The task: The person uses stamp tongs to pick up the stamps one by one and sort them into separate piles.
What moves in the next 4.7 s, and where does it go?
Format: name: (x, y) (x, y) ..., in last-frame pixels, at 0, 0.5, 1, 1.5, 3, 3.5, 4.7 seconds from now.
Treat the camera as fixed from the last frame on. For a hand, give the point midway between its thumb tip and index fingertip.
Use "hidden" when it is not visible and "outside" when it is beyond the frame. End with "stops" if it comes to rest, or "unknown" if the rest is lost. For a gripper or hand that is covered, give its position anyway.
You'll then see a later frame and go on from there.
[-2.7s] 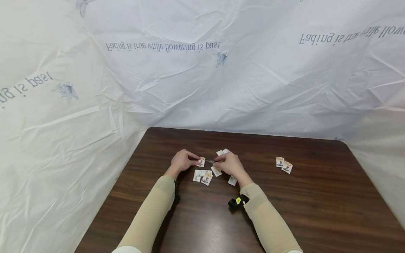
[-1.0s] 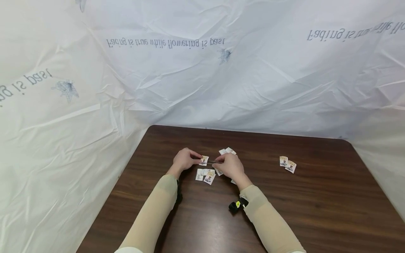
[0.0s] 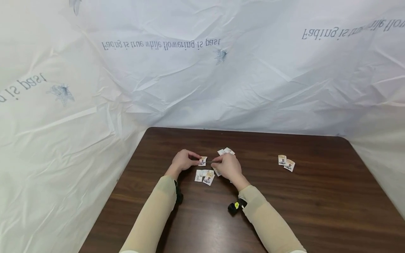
metal stamp tongs: (214, 162) (214, 163) (214, 162) (215, 162) (214, 160) (216, 160) (233, 163)
orange and white portrait stamp: (202, 161) (202, 160) (203, 160) (203, 160) (203, 159) (205, 158) (222, 160)
left hand: (202, 162) (202, 162) (202, 162) (202, 162) (202, 161) (203, 165) (210, 181)
right hand: (213, 164) (212, 164) (213, 163) (213, 163) (213, 162) (217, 162) (235, 164)

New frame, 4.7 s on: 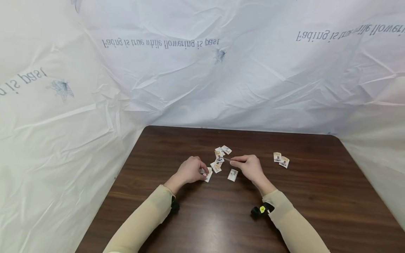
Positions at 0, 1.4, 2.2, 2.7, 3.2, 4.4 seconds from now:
metal stamp tongs: (231, 160) (270, 168) (285, 168) stops
orange and white portrait stamp: (220, 157) (258, 161) (273, 161) stops
right hand: (232, 162) (273, 169) (289, 170) (292, 171) (292, 171) (295, 172)

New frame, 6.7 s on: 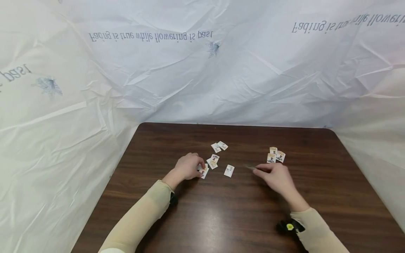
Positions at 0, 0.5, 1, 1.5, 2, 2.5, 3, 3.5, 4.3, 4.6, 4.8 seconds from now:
metal stamp tongs: (254, 169) (222, 171) (216, 168) (215, 169) (215, 170) (214, 171) stops
right hand: (257, 170) (224, 174) (218, 171) (217, 172) (217, 172) (216, 175) (214, 176) (214, 174) (214, 177) stops

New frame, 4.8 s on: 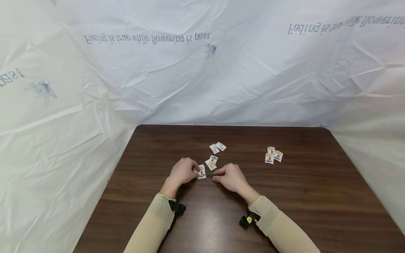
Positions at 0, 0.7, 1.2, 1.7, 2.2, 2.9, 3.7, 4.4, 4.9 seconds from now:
metal stamp tongs: (213, 175) (214, 175) (213, 175) (214, 173) (214, 173) (217, 171) (251, 171) (260, 170) (267, 168)
orange and white portrait stamp: (201, 173) (201, 173) (201, 173) (202, 171) (202, 171) (206, 168) (239, 164) (249, 163) (255, 161)
left hand: (200, 175) (200, 175) (200, 175) (201, 173) (201, 173) (203, 167) (213, 163) stops
right hand: (214, 178) (214, 178) (213, 178) (214, 176) (215, 176) (219, 174) (254, 174) (264, 173) (271, 171)

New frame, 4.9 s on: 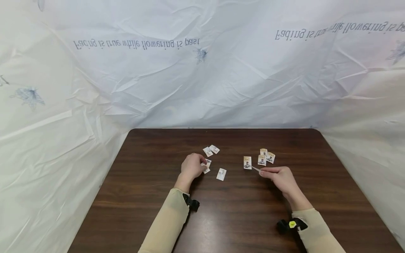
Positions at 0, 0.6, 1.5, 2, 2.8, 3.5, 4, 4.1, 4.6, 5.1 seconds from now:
metal stamp tongs: (259, 170) (278, 168) (281, 170) (281, 171) (283, 171) (284, 172) (282, 169) (278, 167) (239, 162) (221, 159)
orange and white portrait stamp: (247, 163) (266, 161) (269, 163) stops
right hand: (262, 173) (283, 171) (285, 172) (286, 173) (290, 173) (292, 173) (287, 172) (283, 170) (243, 163) (223, 160)

